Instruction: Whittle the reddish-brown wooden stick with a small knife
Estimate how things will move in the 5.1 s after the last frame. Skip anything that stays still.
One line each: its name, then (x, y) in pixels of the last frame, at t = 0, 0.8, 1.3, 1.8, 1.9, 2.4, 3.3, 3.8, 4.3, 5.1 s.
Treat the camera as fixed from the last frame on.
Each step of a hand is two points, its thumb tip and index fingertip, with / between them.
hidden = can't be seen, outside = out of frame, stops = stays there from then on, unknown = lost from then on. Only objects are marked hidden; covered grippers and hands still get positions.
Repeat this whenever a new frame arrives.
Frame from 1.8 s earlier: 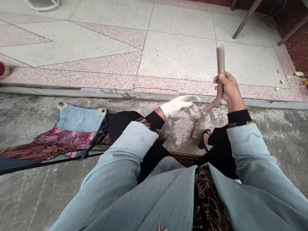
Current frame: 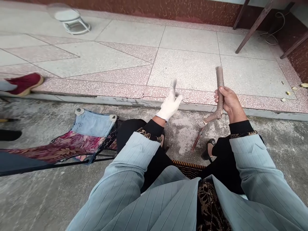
bent reddish-brown wooden stick: (221, 99) (226, 95) (227, 97) (226, 97) (225, 97) (226, 98) (208, 101) (211, 99) (199, 118) (210, 108)
left hand: (183, 96)/(181, 85) (180, 99)/(177, 100) (179, 91)/(176, 96) (166, 81)/(174, 82) (166, 82)/(174, 79) (155, 82)/(160, 80) (205, 100)/(206, 99) (190, 104)/(191, 106) stops
right hand: (217, 85)/(220, 89) (224, 82)/(227, 86) (225, 82)/(227, 88) (224, 83)/(226, 87) (223, 83)/(225, 87) (224, 83)/(226, 87) (205, 89)/(206, 91) (203, 94)/(204, 92) (200, 123)/(196, 122) (204, 113)/(200, 112)

